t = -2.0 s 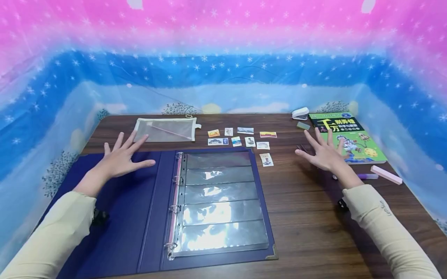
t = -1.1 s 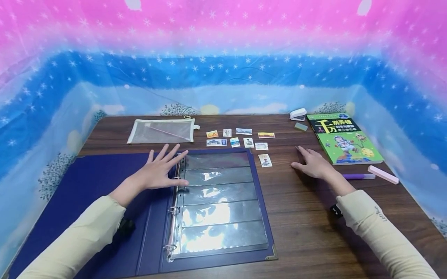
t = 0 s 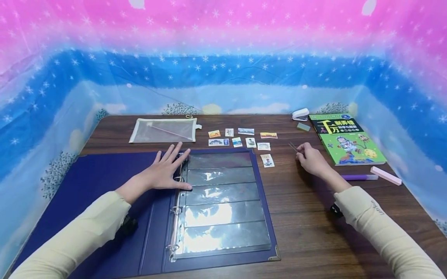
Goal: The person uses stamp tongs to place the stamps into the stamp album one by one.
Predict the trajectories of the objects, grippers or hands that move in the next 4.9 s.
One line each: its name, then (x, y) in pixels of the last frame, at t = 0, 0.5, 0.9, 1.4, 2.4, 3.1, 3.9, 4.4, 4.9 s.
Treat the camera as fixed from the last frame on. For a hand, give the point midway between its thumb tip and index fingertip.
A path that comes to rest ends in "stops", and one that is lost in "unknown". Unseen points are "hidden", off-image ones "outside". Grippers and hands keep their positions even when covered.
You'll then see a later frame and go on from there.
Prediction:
metal stamp tongs: (296, 150) (282, 154) (279, 155) (277, 155) (274, 158) (273, 150) (233, 135) (219, 134) (219, 135)
white portrait stamp with a figure: (267, 160) (267, 160) (267, 160) (267, 160) (264, 165) (262, 154) (221, 137) (206, 135) (207, 136)
right hand: (290, 152) (278, 155) (274, 155) (273, 153) (267, 156) (267, 150) (228, 136) (216, 135) (216, 137)

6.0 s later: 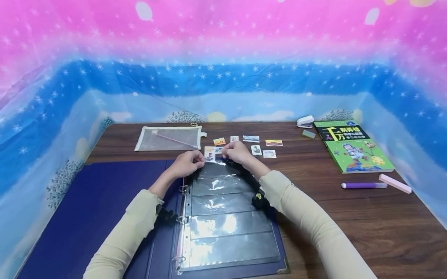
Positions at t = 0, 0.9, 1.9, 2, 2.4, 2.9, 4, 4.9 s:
metal stamp tongs: (222, 152) (217, 157) (215, 161) (215, 161) (215, 163) (216, 165) (236, 143) (240, 145)
white portrait stamp with a figure: (210, 153) (207, 161) (205, 168) stops
right hand: (218, 152) (214, 156) (213, 160) (214, 160) (213, 160) (213, 161) (231, 143) (236, 145)

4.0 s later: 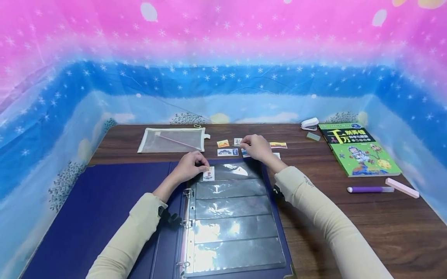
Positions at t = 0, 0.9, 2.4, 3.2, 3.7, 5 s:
metal stamp tongs: (240, 145) (244, 147) (247, 150) (242, 148) (243, 156) (243, 161)
wide white and blue stamp: (228, 152) (228, 152) (229, 155) (225, 154) (226, 160) (227, 169)
right hand: (235, 145) (240, 147) (242, 150) (239, 147) (240, 153) (238, 159)

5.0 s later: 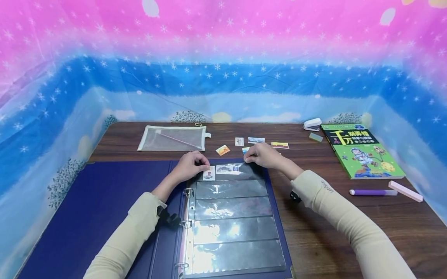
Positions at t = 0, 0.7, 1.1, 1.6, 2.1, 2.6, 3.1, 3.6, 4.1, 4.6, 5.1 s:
metal stamp tongs: (244, 161) (244, 161) (242, 163) (241, 163) (242, 146) (233, 143) (232, 146) (231, 144) (246, 144) (252, 152) (255, 159)
orange stamp: (223, 150) (223, 150) (223, 150) (223, 150) (223, 150) (223, 150) (223, 150) (221, 151) (235, 150) (241, 159) (244, 166)
right hand: (240, 159) (239, 158) (237, 161) (236, 160) (239, 146) (230, 142) (227, 145) (228, 142) (243, 140) (248, 149) (250, 156)

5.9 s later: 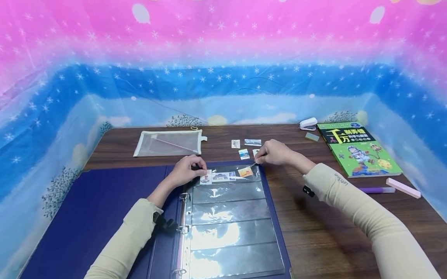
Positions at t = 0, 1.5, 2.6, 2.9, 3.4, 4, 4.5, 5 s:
metal stamp tongs: (255, 164) (256, 161) (253, 148) (253, 148) (252, 148) (250, 142) (220, 163) (220, 175)
small blue and yellow stamp: (244, 153) (244, 153) (244, 153) (244, 153) (243, 154) (239, 146) (209, 168) (209, 182)
left hand: (203, 170) (203, 170) (209, 184) (207, 189) (205, 190) (206, 189) (204, 189) (202, 184)
right hand: (249, 160) (252, 157) (248, 147) (248, 148) (247, 148) (245, 141) (218, 162) (217, 174)

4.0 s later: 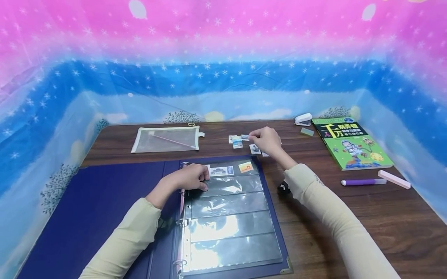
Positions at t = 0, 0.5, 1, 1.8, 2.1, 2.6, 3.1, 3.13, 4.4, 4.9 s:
metal stamp tongs: (247, 138) (218, 158) (218, 170) (216, 175) stops
small blue and yellow stamp: (237, 142) (207, 163) (208, 176) (205, 182) stops
left hand: (204, 184) (202, 184) (201, 180) (201, 179) (201, 179) (202, 179) (197, 181) stops
right hand: (242, 137) (215, 157) (215, 169) (213, 173) stops

